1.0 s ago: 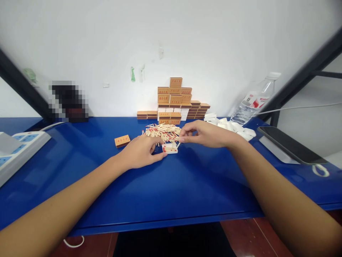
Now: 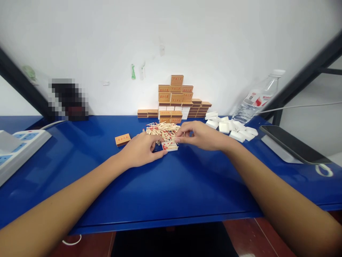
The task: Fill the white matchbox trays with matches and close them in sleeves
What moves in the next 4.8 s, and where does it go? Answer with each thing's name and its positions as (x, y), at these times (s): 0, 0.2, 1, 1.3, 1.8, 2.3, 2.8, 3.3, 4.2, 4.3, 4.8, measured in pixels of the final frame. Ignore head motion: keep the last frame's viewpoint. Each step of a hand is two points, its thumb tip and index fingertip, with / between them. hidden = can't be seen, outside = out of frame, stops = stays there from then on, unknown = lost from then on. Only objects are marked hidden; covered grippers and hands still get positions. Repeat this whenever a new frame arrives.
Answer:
right hand: (173, 141)/(176, 143) (173, 143)/(176, 145) (178, 147)/(183, 147) (176, 148)/(181, 148) (177, 151)/(179, 147) (177, 147)/(179, 149) (171, 148)/(177, 147) (175, 142)/(179, 143) (171, 146)/(175, 146) (172, 146)/(176, 147) (172, 138)/(174, 140)

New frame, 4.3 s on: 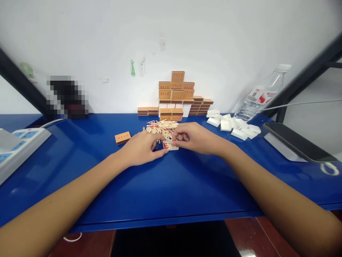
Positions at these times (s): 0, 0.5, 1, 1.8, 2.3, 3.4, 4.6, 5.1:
right hand: (173, 144)/(176, 144) (172, 136)/(175, 138) (173, 135)/(177, 136) (171, 139)/(172, 140) (174, 140)/(177, 142) (171, 144)/(174, 145) (172, 137)/(179, 138) (177, 134)/(183, 137)

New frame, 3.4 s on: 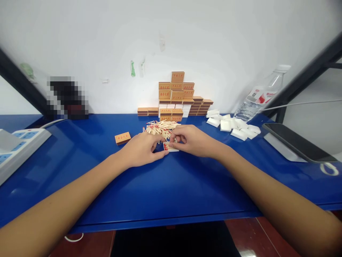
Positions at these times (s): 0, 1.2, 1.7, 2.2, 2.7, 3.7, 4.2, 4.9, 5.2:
red-tipped match: hidden hidden (176, 134) (170, 145) (170, 145) hidden hidden hidden hidden
right hand: (171, 144)/(174, 145) (172, 138)/(179, 138) (177, 135)/(182, 137) (174, 146)/(174, 148) (171, 145)/(174, 146) (176, 132)/(180, 136) (177, 139)/(181, 141) (175, 139)/(178, 142) (177, 136)/(182, 139)

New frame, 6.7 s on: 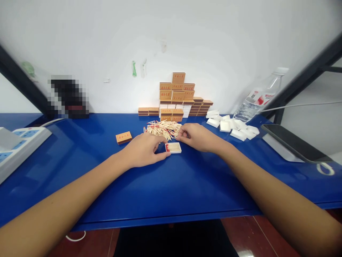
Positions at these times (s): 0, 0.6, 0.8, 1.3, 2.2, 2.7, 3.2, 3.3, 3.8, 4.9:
red-tipped match: hidden hidden (176, 137) (169, 144) hidden hidden hidden hidden hidden hidden
red-tipped match: hidden hidden hidden hidden hidden (171, 138) (174, 146) (172, 148) (172, 147) hidden
right hand: (177, 139)/(181, 141) (175, 138)/(180, 141) (180, 136)/(182, 138) (174, 143)/(176, 146) (174, 134)/(180, 138) (174, 141)/(177, 142) (178, 149)/(183, 149) (177, 150)/(181, 151) (177, 147)/(180, 148) (175, 147)/(180, 149)

